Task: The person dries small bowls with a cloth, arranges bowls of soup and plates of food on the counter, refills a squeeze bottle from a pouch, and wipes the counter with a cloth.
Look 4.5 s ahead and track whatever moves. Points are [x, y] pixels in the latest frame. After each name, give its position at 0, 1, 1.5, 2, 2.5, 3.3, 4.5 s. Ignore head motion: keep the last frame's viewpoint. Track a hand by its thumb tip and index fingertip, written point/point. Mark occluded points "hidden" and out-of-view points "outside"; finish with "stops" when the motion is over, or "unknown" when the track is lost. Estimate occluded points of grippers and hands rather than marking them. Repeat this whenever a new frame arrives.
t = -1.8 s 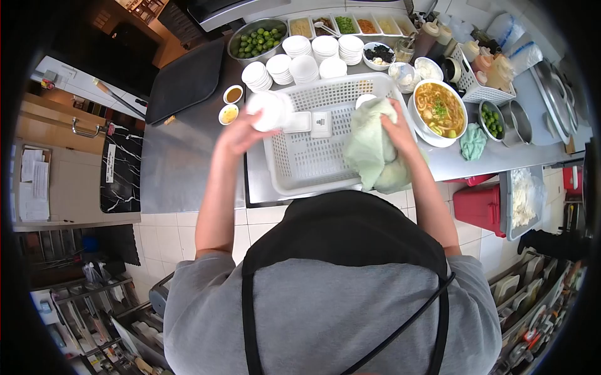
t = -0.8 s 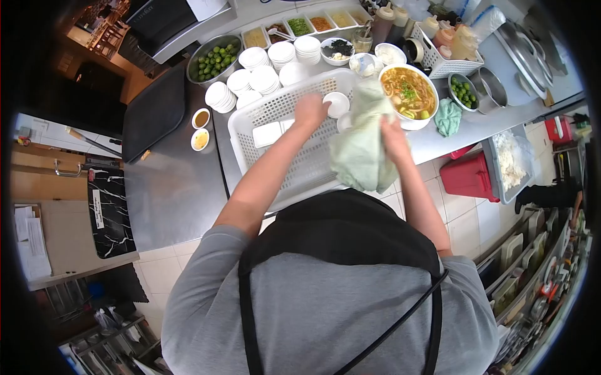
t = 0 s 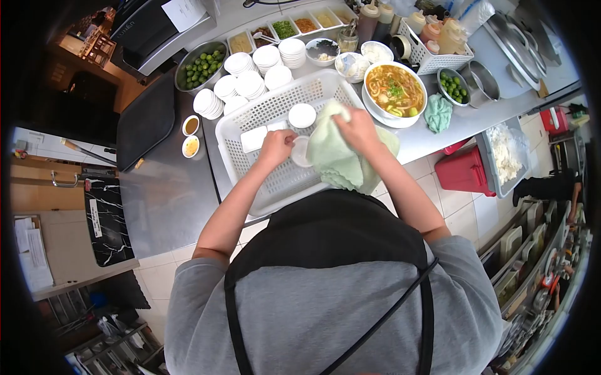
small white bowl: [303, 151] [288, 165] stops
small white bowl: [301, 116] [289, 154] [287, 163] stops
small white bowl: hidden hidden [308, 116] [295, 138] [298, 131] [303, 122] [297, 118]
large pale green towel: [344, 152] [349, 145] [351, 138] [340, 149] [354, 138] [339, 142] [336, 149]
left hand: [291, 142]/[295, 136] [284, 142]/[287, 140] [299, 113]/[300, 107] [286, 130]/[291, 119] [315, 130]/[315, 127] [299, 133]/[301, 122] [296, 133]/[302, 123]
right hand: [333, 118]/[335, 109] [345, 115]/[343, 104] [357, 107]/[363, 84] [321, 124]/[325, 113] [359, 102]/[360, 86] [327, 111]/[331, 100] [321, 126]/[321, 115]

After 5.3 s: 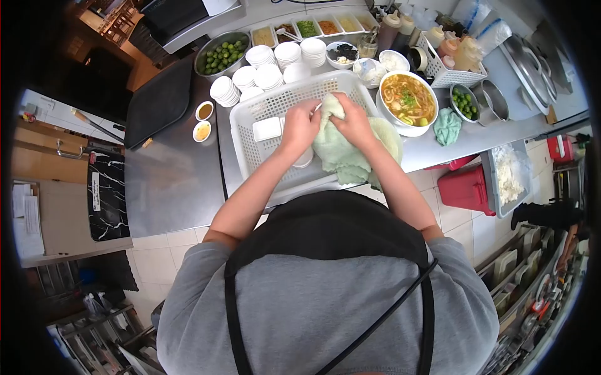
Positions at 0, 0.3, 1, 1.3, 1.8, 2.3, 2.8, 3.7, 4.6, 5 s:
small white bowl: [302, 158] [302, 158] [225, 113] [225, 126] [229, 122] stops
small white bowl: [302, 157] [302, 157] [224, 111] [224, 124] hidden hidden hidden hidden hidden hidden
small white bowl: [317, 109] [300, 144] [225, 109] [225, 122] stops
large pale green towel: [347, 145] [345, 149] [374, 136] [439, 69] [312, 129] [312, 129] [247, 231] [286, 243] hidden hidden
white perforated plastic basket: [302, 137] [302, 137] [302, 137] [302, 137] [302, 137] [318, 137] [252, 237] [284, 250] hidden hidden
small teal cloth: [447, 127] [447, 127] [447, 127] [447, 127] [447, 127] [451, 122] [396, 161] [296, 188] [489, 187] [496, 149]
left hand: [319, 112]/[320, 103] [294, 138]/[298, 131] [219, 112]/[219, 101] [221, 125]/[221, 118] [215, 128]/[209, 121] [253, 170]/[252, 162] [209, 291]/[196, 272] [271, 284]/[262, 276] [356, 196]/[355, 199] [469, 138]/[461, 139]
right hand: [331, 116]/[333, 94] [324, 126]/[326, 112] [381, 103]/[385, 90] outside [332, 116]/[336, 85] [437, 132]/[441, 123] [373, 181]/[372, 166] [292, 215]/[273, 198] [497, 184]/[498, 179] [496, 150]/[499, 144]

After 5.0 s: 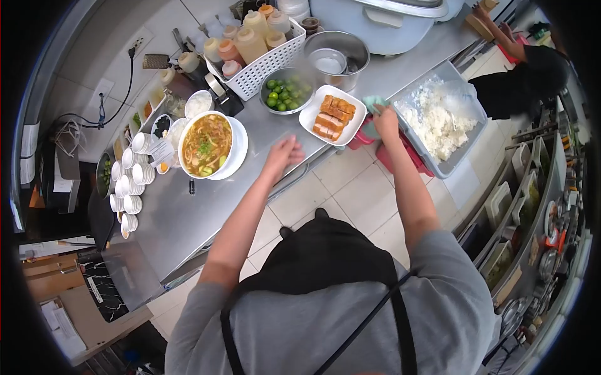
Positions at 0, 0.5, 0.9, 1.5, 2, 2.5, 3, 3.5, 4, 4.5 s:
small teal cloth: [375, 111] [380, 160] [301, 184] [202, 216] [187, 273] [151, 227] [128, 270] [125, 300] [146, 275] [150, 257]
white plate of sliced pork: [332, 115] [336, 120] [320, 165] [203, 250] [167, 279] [159, 303] [153, 317] [136, 318] [116, 275] [113, 276]
left hand: [293, 137]/[296, 138] [310, 128]/[312, 118] [291, 179]/[295, 163] [188, 268]/[185, 250] [167, 295]/[164, 282] [163, 320]/[161, 314] [159, 331]/[156, 327] [140, 330]/[139, 327] [115, 287]/[116, 288] [109, 243]/[107, 241]
right hand: [376, 111]/[378, 101] [381, 149]/[370, 146] [328, 151]/[309, 148] [211, 215]/[204, 209] [177, 260]/[174, 260] [158, 242]/[149, 225] [133, 280]/[124, 267] [133, 302]/[125, 302] [145, 275]/[140, 274] [152, 272]/[146, 260]

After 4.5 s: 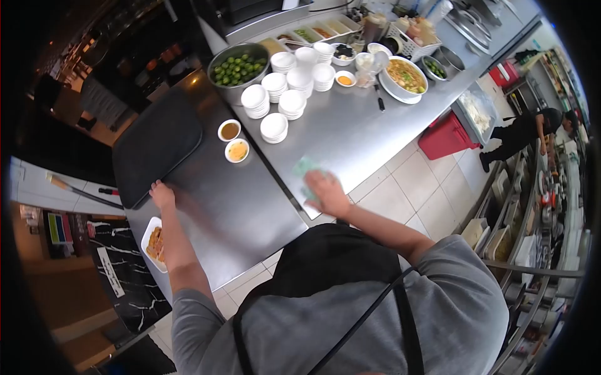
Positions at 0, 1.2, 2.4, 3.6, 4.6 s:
small teal cloth: [310, 178] [351, 104] stops
large bowl of noodle soup on a saucer: [406, 77] [406, 77] [406, 77] [401, 80] [271, 197]
small yellow packet: [155, 187] [261, 208] hidden hidden hidden
left hand: [164, 187]/[160, 183] [251, 220]/[251, 213] [216, 245]/[214, 242] [388, 72]/[388, 77] [251, 228]/[248, 219]
right hand: [309, 201]/[309, 178] [271, 200]/[265, 195] [273, 112]/[273, 112] [421, 66]/[413, 71] [287, 151]/[283, 163]

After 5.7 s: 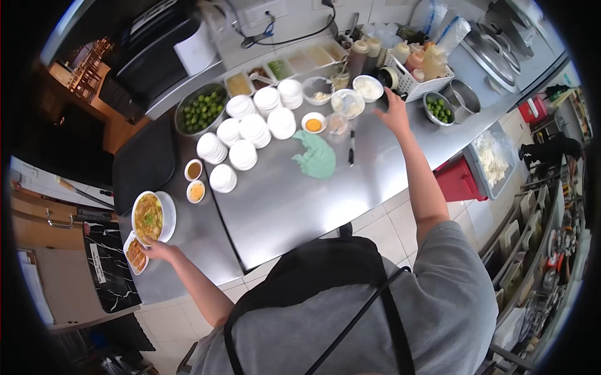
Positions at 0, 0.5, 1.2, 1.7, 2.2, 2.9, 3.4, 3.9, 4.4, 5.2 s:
small teal cloth: [315, 155] [315, 155] [315, 155] [315, 155] [315, 155] [315, 155] [292, 242] [448, 144] [372, 167] [292, 157]
small bowl of rice: [367, 89] [364, 89] [416, 136] [377, 133] [205, 257] [166, 257] stops
small bowl of rice: [348, 103] [348, 103] [371, 102] [258, 144] [173, 278] [153, 275] stops
black marker pen: [351, 148] [351, 148] [351, 148] [351, 148] [351, 148] [351, 148] [351, 148] [356, 144] [337, 173] [270, 221]
left hand: [145, 237]/[143, 241] [386, 120]/[371, 91] [376, 117]/[374, 84] [281, 168]/[228, 122] [183, 281]/[152, 274] [158, 279]/[140, 277] [293, 216]/[284, 195] [370, 159]/[358, 149] [344, 182]/[339, 180] [277, 232]/[273, 228]
right hand: [376, 111]/[386, 87] [369, 102]/[366, 74] [415, 143]/[425, 116] [387, 146]/[379, 105] [215, 271]/[181, 257] [268, 169]/[268, 161] [312, 251]/[301, 245] [451, 145]/[454, 137] [382, 175]/[377, 162] [294, 179]/[293, 155]

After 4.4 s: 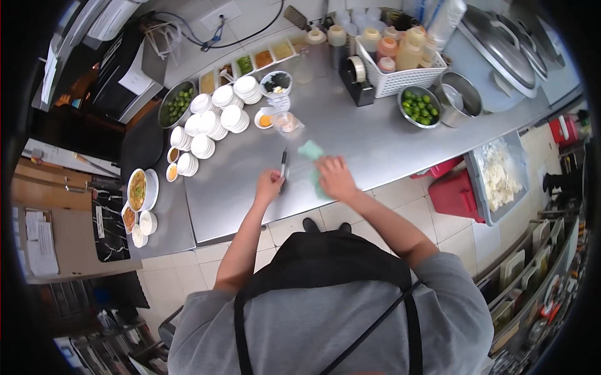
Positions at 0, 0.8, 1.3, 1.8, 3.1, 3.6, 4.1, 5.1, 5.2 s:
small teal cloth: [317, 167] [245, 150] [270, 180] [417, 156] [373, 142] [373, 143] [311, 130] [350, 105] [350, 105]
black marker pen: [283, 169] [208, 205] [219, 168] [220, 174] stops
small clear plastic pouch with label: [286, 120] [286, 120] [286, 120] [285, 109] [293, 112] [292, 113] [282, 99] hidden hidden
translucent squeeze bottle: hidden hidden hidden hidden hidden hidden hidden [366, 1] [323, 38]
left hand: [282, 179]/[279, 177] [209, 216]/[207, 212] [220, 177]/[213, 169] [283, 123]/[274, 111] [265, 120]/[257, 104] [277, 120]/[268, 99] [280, 99]/[273, 93] [348, 94]/[313, 43] [345, 96]/[310, 44]
right hand: [322, 178]/[319, 163] [238, 171]/[240, 149] [274, 197]/[264, 183] [412, 160]/[419, 147] [365, 155]/[370, 137] [366, 153]/[373, 134] [324, 138]/[317, 129] [352, 19]/outside [315, 56]/[331, 13]

